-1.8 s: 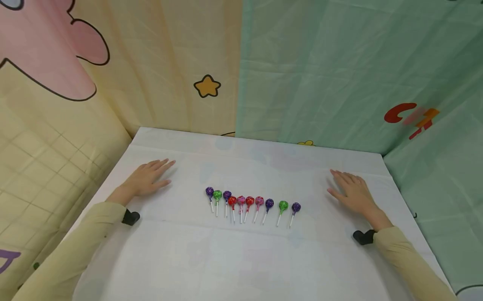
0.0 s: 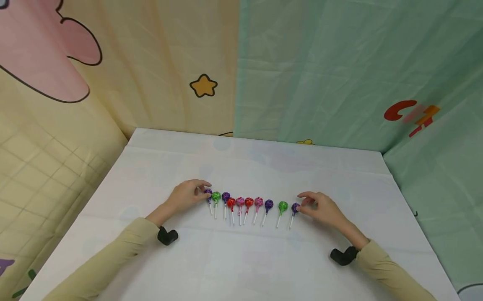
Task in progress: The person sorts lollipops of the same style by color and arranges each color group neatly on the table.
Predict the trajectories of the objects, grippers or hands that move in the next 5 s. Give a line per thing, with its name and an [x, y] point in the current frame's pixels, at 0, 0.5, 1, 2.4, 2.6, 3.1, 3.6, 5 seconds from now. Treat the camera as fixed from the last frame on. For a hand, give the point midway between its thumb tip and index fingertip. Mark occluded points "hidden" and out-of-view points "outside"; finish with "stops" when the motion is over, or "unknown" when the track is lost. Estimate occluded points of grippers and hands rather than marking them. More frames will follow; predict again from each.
purple lollipop: [208, 195] [208, 194] [208, 194] [202, 193] [201, 192] [202, 182] [212, 170] [238, 144]
purple lollipop: [295, 209] [295, 208] [294, 207] [296, 208] [297, 203] [292, 192] [279, 181] [258, 146]
left hand: [208, 191] [208, 194] [208, 194] [201, 193] [200, 192] [202, 180] [212, 169] [237, 140]
right hand: [297, 205] [294, 209] [293, 208] [294, 207] [294, 205] [291, 192] [277, 182] [256, 144]

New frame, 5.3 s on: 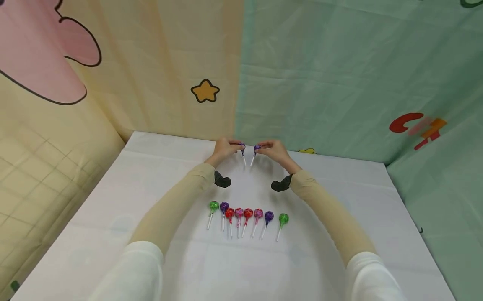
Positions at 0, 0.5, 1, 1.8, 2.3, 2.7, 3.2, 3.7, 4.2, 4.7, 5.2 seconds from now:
left hand: [241, 145] [244, 146] [243, 148] [243, 151] [243, 150] [243, 150] [243, 149] [238, 148] [229, 154] [226, 167] [222, 184]
right hand: [255, 148] [253, 148] [250, 150] [251, 151] [250, 151] [251, 151] [250, 150] [257, 151] [265, 157] [271, 171] [277, 191]

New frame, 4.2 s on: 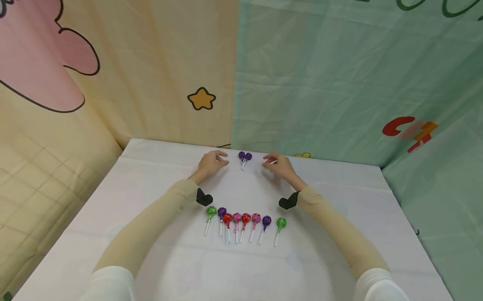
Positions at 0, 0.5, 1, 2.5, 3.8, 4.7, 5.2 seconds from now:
left hand: [226, 159] [223, 172] [219, 188] [221, 212] stops
right hand: [262, 162] [267, 175] [274, 194] [264, 222] [263, 224] [264, 222] [266, 220]

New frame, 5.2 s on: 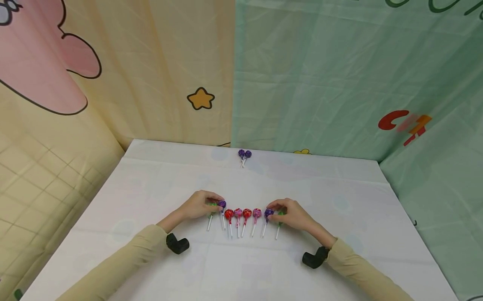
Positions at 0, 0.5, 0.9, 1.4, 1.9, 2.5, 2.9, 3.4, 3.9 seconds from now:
purple lollipop: [222, 205] [224, 200] [233, 196] [246, 187] [256, 176] [258, 160] [258, 155] [263, 153] [263, 152]
purple lollipop: [269, 214] [271, 206] [271, 198] [276, 190] [279, 180] [273, 166] [274, 158] [274, 153] [272, 153]
left hand: [221, 206] [224, 201] [232, 197] [245, 187] [255, 176] [258, 160] [258, 154] [263, 152] [262, 151]
right hand: [266, 215] [269, 207] [269, 198] [274, 189] [277, 180] [271, 165] [273, 156] [272, 152] [270, 151]

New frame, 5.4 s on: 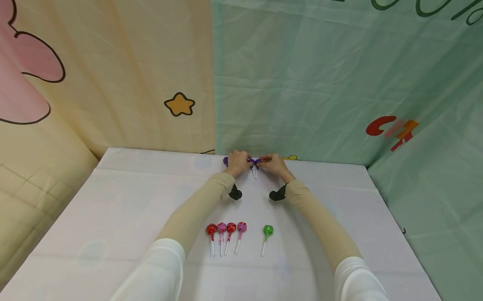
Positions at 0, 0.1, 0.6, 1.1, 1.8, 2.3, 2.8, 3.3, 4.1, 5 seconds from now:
left hand: [251, 161] [251, 161] [251, 160] [251, 161] [251, 161] [251, 161] [249, 157] [241, 154] [229, 170] [209, 194]
right hand: [257, 162] [257, 162] [257, 163] [257, 163] [257, 163] [257, 162] [259, 162] [259, 160] [259, 176] [258, 204]

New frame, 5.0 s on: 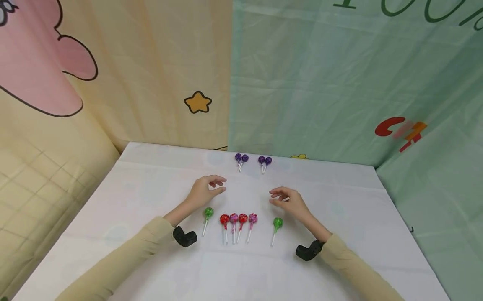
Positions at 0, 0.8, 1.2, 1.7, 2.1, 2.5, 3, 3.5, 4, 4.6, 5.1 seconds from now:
green lollipop: [208, 213] [208, 213] [209, 212] [209, 213] [211, 213] [211, 213] [210, 213] [211, 212] [209, 211] [215, 198] [228, 187]
green lollipop: [278, 223] [278, 223] [277, 223] [277, 222] [277, 222] [277, 222] [276, 223] [276, 221] [277, 220] [271, 210] [264, 197]
left hand: [223, 186] [209, 207] [209, 211] [210, 213] [212, 213] [211, 213] [212, 214] [210, 213] [209, 212] [216, 198] [227, 187]
right hand: [269, 198] [280, 217] [280, 220] [277, 221] [276, 222] [275, 223] [275, 223] [275, 223] [275, 222] [269, 211] [262, 197]

